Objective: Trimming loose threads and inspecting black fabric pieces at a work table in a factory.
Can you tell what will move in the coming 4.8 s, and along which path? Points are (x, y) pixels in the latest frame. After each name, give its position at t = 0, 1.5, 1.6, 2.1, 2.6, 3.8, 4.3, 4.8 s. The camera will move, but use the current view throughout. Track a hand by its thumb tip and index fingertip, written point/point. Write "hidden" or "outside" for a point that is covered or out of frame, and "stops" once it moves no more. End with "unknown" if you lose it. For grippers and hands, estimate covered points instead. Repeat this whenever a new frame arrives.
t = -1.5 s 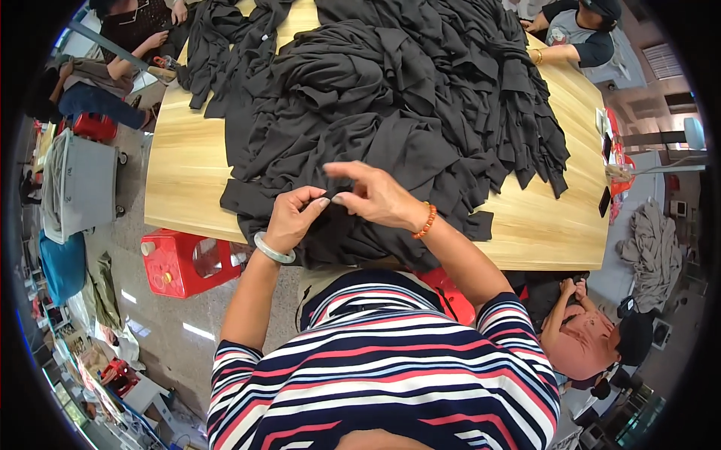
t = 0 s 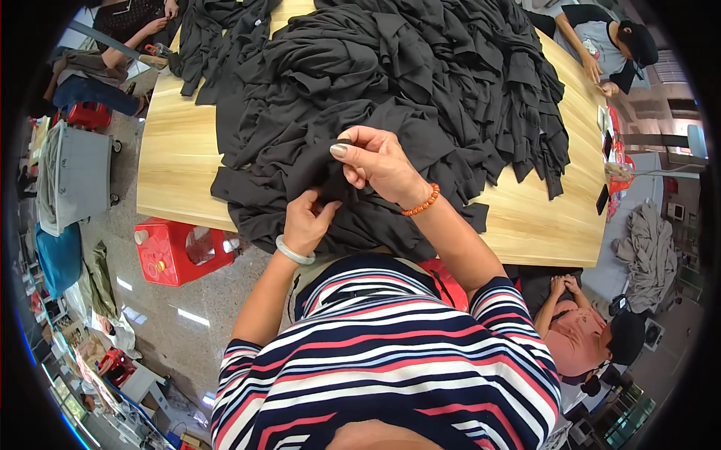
black garment: (344, 174) (383, 158) (390, 160) (409, 170) (414, 170) (314, 209) hidden hidden
black garment: hidden hidden hidden hidden hidden (406, 162) (406, 162) (314, 187)
left hand: (339, 205)/(330, 194) (322, 189)/(322, 177) (318, 190)/(320, 181) (319, 186)/(312, 176) (325, 179)/(321, 171) (222, 163)/(217, 150) (274, 206)/(261, 191) (244, 194)/(244, 188)
right hand: (342, 147)/(343, 150) (346, 203)/(345, 196) (339, 204)/(341, 198) (332, 199)/(338, 195) (344, 198)/(350, 193) (382, 249)/(400, 238) unknown

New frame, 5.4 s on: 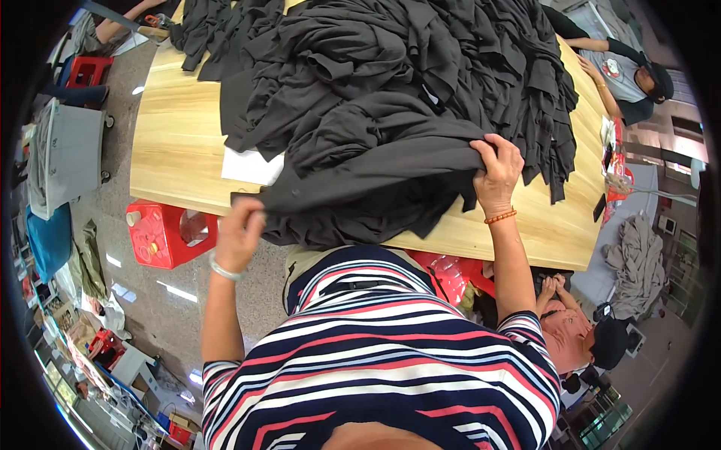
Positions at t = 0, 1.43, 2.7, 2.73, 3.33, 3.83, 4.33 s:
black garment: (372, 169) (405, 166) (483, 225) (488, 221) (423, 180) (402, 182) (414, 182)
left hand: (258, 215)/(261, 209) (355, 205)/(357, 197) (345, 216)/(346, 211) (352, 214)/(354, 209) (371, 208)/(373, 208) (375, 209)/(375, 214) (366, 215)/(371, 209)
right hand: (488, 163)/(477, 143) (368, 206)/(370, 199) (364, 196)/(366, 192) (370, 197)/(372, 191) (390, 212)/(396, 207) (390, 221)/(392, 213) (387, 222)/(387, 214)

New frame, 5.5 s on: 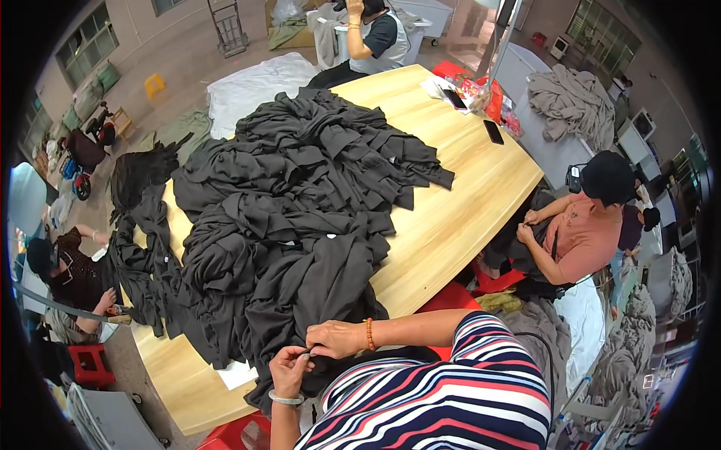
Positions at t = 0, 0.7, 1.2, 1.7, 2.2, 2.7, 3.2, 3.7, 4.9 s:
black garment: (321, 292) (319, 290) (313, 294) (304, 295) (296, 298) (294, 302) (297, 300) (292, 301) (314, 285)
left hand: (306, 353)/(304, 349) (305, 352)/(301, 349) (295, 348)/(292, 348) (293, 345)/(290, 341) (285, 345)/(288, 342) (283, 340)/(279, 333) (313, 346)/(306, 341) (292, 344)/(295, 342) (294, 348)/(289, 344)
right hand: (315, 353)/(316, 347) (313, 350)/(316, 346) (304, 345)/(305, 340) (301, 337)/(302, 333) (292, 337)/(284, 330) (286, 337)/(291, 336) (285, 320)/(290, 322) (295, 334)/(294, 332) (303, 346)/(301, 341)

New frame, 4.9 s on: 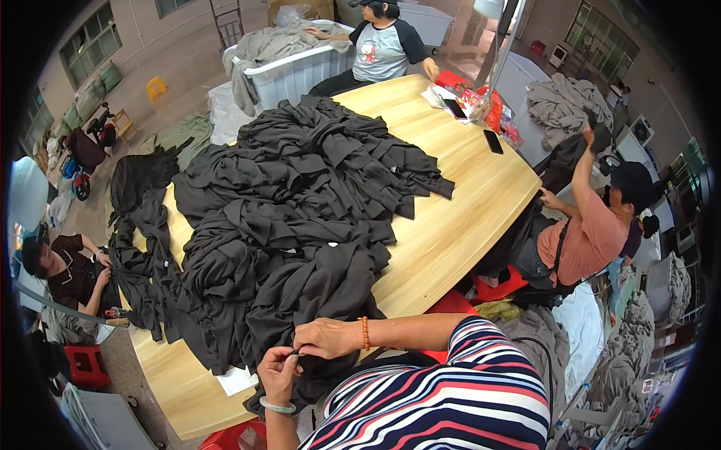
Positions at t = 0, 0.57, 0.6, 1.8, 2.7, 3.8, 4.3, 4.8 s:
black garment: (315, 292) (310, 294) (309, 294) (322, 289) (291, 300) (285, 306) (287, 310) (300, 294)
left hand: (295, 355)/(291, 351) (287, 351)/(283, 350) (286, 350)/(284, 349) (281, 342)/(280, 339) (274, 335)/(277, 334) (292, 354)/(291, 351) (294, 350)/(293, 351) (283, 349)/(268, 335)
right hand: (304, 353)/(302, 348) (297, 348)/(299, 343) (298, 348)/(300, 343) (293, 331)/(284, 318) (290, 331)/(288, 332) (288, 332)/(290, 329) (302, 346)/(293, 340) (295, 348)/(290, 343)

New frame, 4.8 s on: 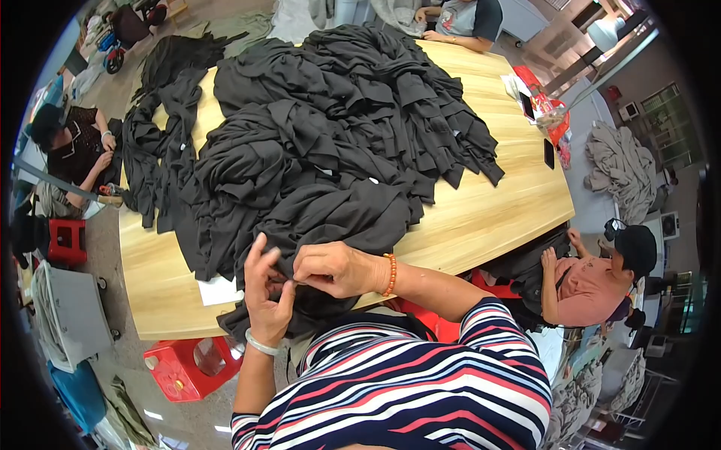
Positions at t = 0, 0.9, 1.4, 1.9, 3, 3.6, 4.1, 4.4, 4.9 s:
black garment: (332, 225) (304, 232) (298, 246) (248, 180) hidden hidden hidden hidden hidden
black garment: hidden hidden hidden (256, 303) (318, 285) (311, 278) (315, 271) (304, 272) (311, 266)
left hand: (290, 280)/(280, 260) (309, 269)/(302, 262) (259, 275)/(218, 238) (197, 138)/(211, 119) (285, 338)/(284, 333) (272, 327)/(267, 317) (269, 326)/(270, 318) (266, 326)/(269, 317) (265, 320)/(264, 304)
right hand: (306, 283)/(304, 278) (313, 263)/(309, 258) (331, 246)/(317, 235) (326, 192)/(326, 183) (326, 308)/(322, 295) (310, 243)/(309, 242) (304, 298)/(294, 284) (306, 275)/(299, 261) (312, 293)/(299, 280)

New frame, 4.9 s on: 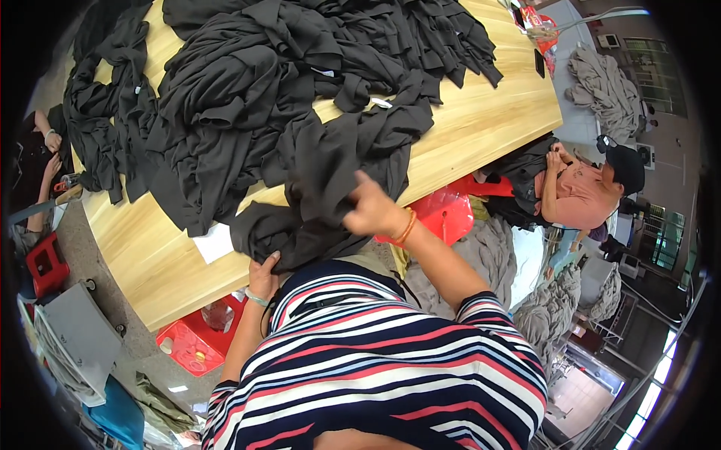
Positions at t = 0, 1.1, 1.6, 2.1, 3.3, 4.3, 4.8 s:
black garment: (332, 180) (513, 143) (503, 144) (508, 140) (511, 104) stops
crumpled pile of black garments: (225, 107) (225, 107) (225, 107) (225, 107) (240, 108) (301, 63) (301, 63)
stack of black garments: outside outside outside outside outside (234, 24) (241, 75)
left hand: (278, 254)/(272, 235) (411, 193)/(423, 172) (440, 123)/(440, 105) (446, 151)/(453, 151) (261, 169)/(245, 132) (277, 59)/(267, 58) (204, 113)/(213, 118)
right hand: (339, 212)/(323, 199) (563, 151)/(557, 136) (542, 159)/(544, 142) (575, 125)/(571, 115) (269, 80)/(265, 60) (268, 25)/(272, 9) (254, 34)/(256, 22)

